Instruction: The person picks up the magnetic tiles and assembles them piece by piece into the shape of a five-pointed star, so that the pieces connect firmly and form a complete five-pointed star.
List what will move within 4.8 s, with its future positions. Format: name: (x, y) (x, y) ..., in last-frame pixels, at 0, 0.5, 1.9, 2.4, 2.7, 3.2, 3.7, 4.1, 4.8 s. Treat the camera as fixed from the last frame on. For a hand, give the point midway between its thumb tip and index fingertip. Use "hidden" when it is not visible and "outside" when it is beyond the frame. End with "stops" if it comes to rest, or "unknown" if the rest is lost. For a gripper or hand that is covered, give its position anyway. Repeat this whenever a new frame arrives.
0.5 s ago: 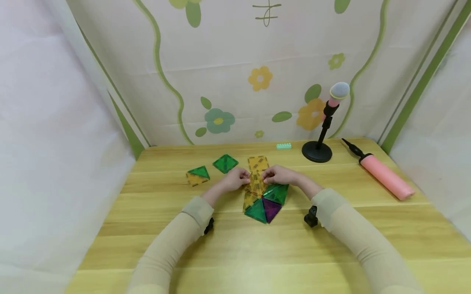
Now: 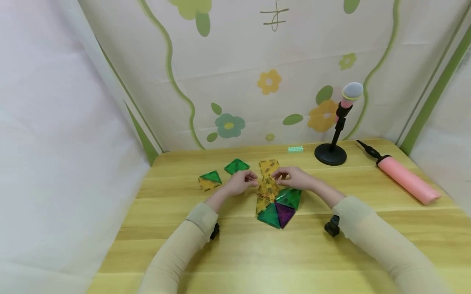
yellow magnetic tile pair: (268, 187) (266, 189) (273, 193) (276, 194) (278, 195) (282, 196) stops
green and yellow magnetic tile pair: (210, 180) (210, 180) (208, 181) (209, 181) (209, 180) (217, 174) (246, 179) (255, 180) (261, 184)
left hand: (257, 181) (227, 168) (204, 180) (202, 176) (202, 173) (211, 166) (241, 168) (251, 170) (254, 176)
right hand: (274, 181) (270, 190) (269, 206) (269, 205) (268, 204) (266, 196) (260, 171) (265, 170) (270, 176)

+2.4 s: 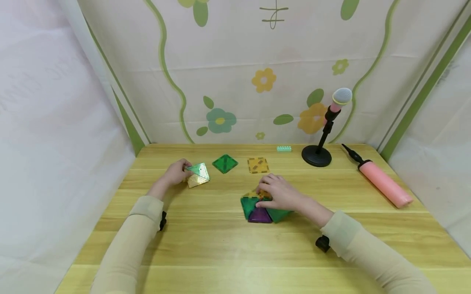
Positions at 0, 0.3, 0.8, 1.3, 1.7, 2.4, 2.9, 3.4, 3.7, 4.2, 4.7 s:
green and yellow magnetic tile pair: (198, 175) (199, 174) (207, 168) (236, 174) (246, 176) (250, 181) (249, 182) stops
left hand: (190, 170) (190, 167) (201, 160) (231, 164) (241, 166) (243, 173) (242, 175) (245, 178) (246, 177) (231, 163) (226, 165)
right hand: (256, 202) (256, 201) (254, 193) (250, 167) (255, 167) (259, 173) (258, 178) (258, 184) (258, 184) (258, 181) (256, 195)

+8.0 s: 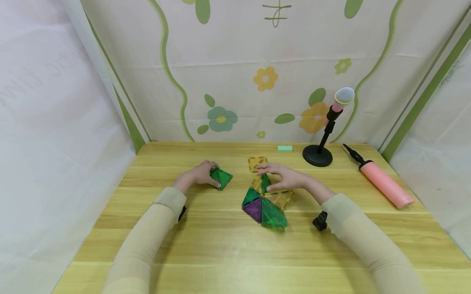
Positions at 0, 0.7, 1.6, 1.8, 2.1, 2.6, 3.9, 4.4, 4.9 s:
yellow magnetic tile pair: (280, 198) (281, 208) (274, 211) (273, 209) (273, 209) (273, 209) (273, 209) (273, 208) (264, 212)
green and yellow magnetic tile pair: (261, 184) (271, 190) (269, 191) (275, 191) (275, 191) (275, 191) (275, 191) (277, 191) (276, 198)
green magnetic tile pair: (221, 178) (219, 181) (227, 173) (235, 174) (247, 177) (253, 173) (255, 179) stops
left hand: (219, 177) (215, 174) (223, 162) (233, 163) (245, 164) (248, 166) (253, 181) (258, 206) (251, 204)
right hand: (262, 183) (265, 198) (262, 194) (260, 180) (256, 170) (262, 168) (269, 171) stops

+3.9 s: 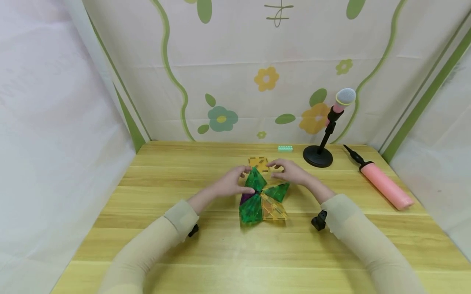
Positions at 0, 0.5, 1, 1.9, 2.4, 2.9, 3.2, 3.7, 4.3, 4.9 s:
yellow magnetic tile pair: (273, 209) (273, 209) (265, 212) (251, 216) stops
green and yellow magnetic tile pair: (277, 191) (277, 192) (277, 198) (272, 210) stops
green magnetic tile pair: (255, 180) (256, 179) (259, 180) (269, 189) (273, 192) stops
yellow magnetic tile pair: (258, 163) (259, 164) (262, 164) (271, 166) (271, 166) (269, 165) (268, 164) (265, 162) (254, 171) (253, 171)
left hand: (254, 181) (259, 206) (251, 204) (241, 199) (238, 195) (239, 195) (239, 195) (240, 182) (246, 167) (245, 169)
right hand: (269, 171) (268, 168) (271, 169) (278, 165) (278, 165) (269, 163) (268, 165) (264, 164) (250, 173) (254, 161)

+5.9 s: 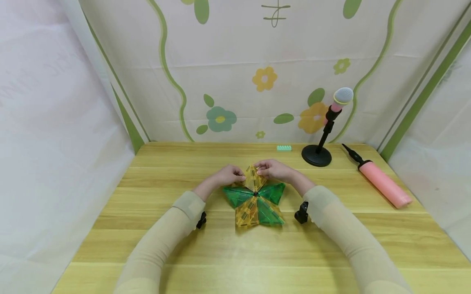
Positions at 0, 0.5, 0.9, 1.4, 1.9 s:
multicolored magnetic tile star assembly: (255, 201) (255, 201) (255, 201) (256, 199) (264, 187)
yellow magnetic tile pair: (247, 213) (247, 213) (247, 213) (247, 210) (256, 197)
green and yellow magnetic tile pair: (269, 212) (269, 212) (269, 212) (269, 210) (277, 197)
green magnetic tile pair: (272, 193) (272, 193) (272, 193) (272, 192) (279, 181)
yellow magnetic tile pair: (253, 178) (252, 180) (252, 181) (253, 179) (261, 170)
left hand: (245, 180) (244, 181) (229, 189) (229, 189) (238, 178)
right hand: (255, 170) (256, 171) (274, 180) (281, 185) (289, 174)

